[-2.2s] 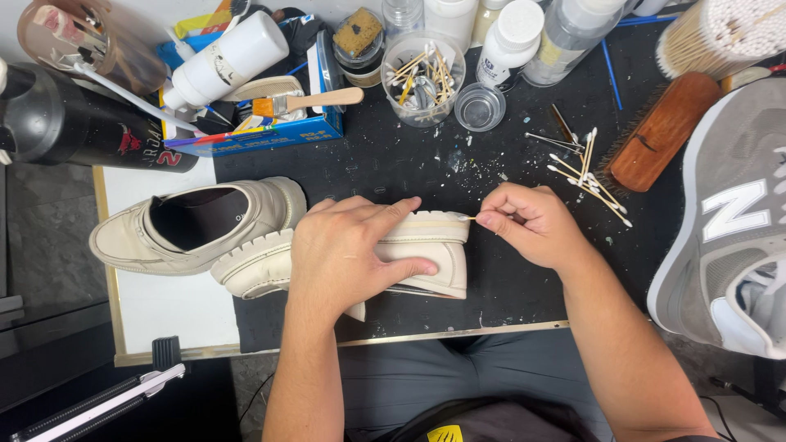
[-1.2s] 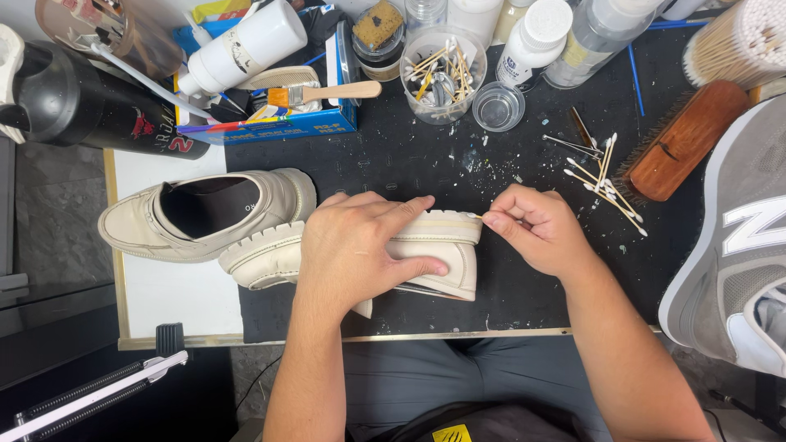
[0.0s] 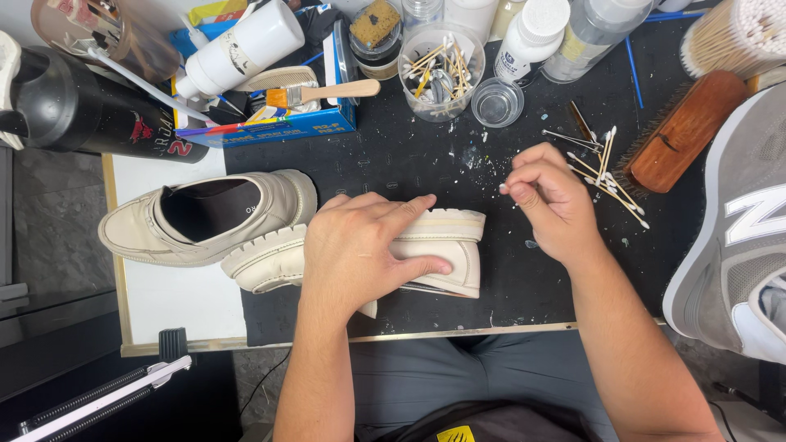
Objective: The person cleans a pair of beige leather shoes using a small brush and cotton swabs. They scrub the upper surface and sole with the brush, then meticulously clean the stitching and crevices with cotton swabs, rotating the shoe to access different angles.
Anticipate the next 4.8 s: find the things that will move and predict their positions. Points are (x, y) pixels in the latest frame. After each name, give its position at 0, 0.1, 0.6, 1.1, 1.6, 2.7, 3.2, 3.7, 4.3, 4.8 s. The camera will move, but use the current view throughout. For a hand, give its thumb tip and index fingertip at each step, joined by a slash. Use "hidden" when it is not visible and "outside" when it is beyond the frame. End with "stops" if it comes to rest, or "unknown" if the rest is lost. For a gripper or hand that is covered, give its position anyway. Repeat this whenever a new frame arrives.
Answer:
wooden cotton swab: (521, 187) (532, 161) (525, 98) (517, 108) (514, 151) (510, 205) (509, 208) (503, 215) (493, 216) (505, 215)
right hand: (513, 185)/(510, 190) (524, 164)/(523, 168) (521, 100)/(528, 93) (518, 112)/(521, 104) (526, 158)/(530, 152) (502, 212)/(505, 205) (501, 214)/(505, 209) (494, 220)/(498, 216) (489, 222)/(491, 216) (493, 218)/(499, 215)

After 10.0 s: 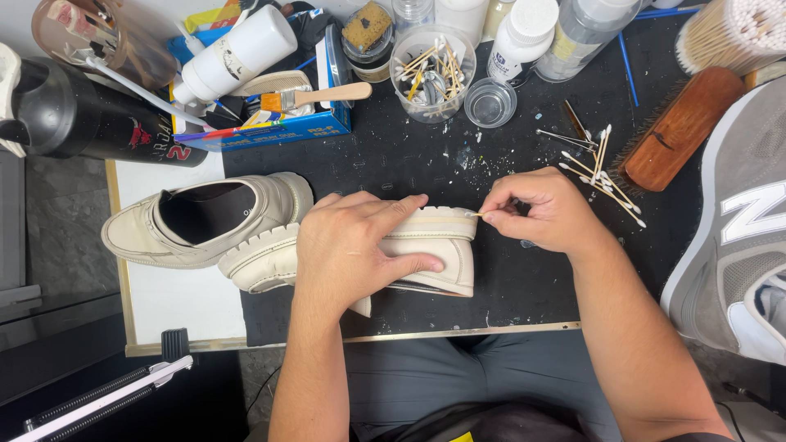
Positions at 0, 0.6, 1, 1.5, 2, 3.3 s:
beige leather loafer: (350, 253) (348, 252) (347, 255) (344, 256) (345, 256) (360, 270)
wooden cotton swab: (493, 216) (489, 212) (490, 215) (487, 213) (488, 217) (607, 187)
left hand: (441, 269)/(417, 199) (440, 269)/(418, 201) (438, 271)/(416, 202) (437, 271)/(418, 202) (438, 273)/(417, 204) (449, 290)/(427, 229)
right hand: (490, 217)/(490, 215) (486, 217)/(489, 214) (487, 218)/(489, 217) (484, 217)/(487, 217) (487, 221)/(493, 220) (592, 196)/(607, 183)

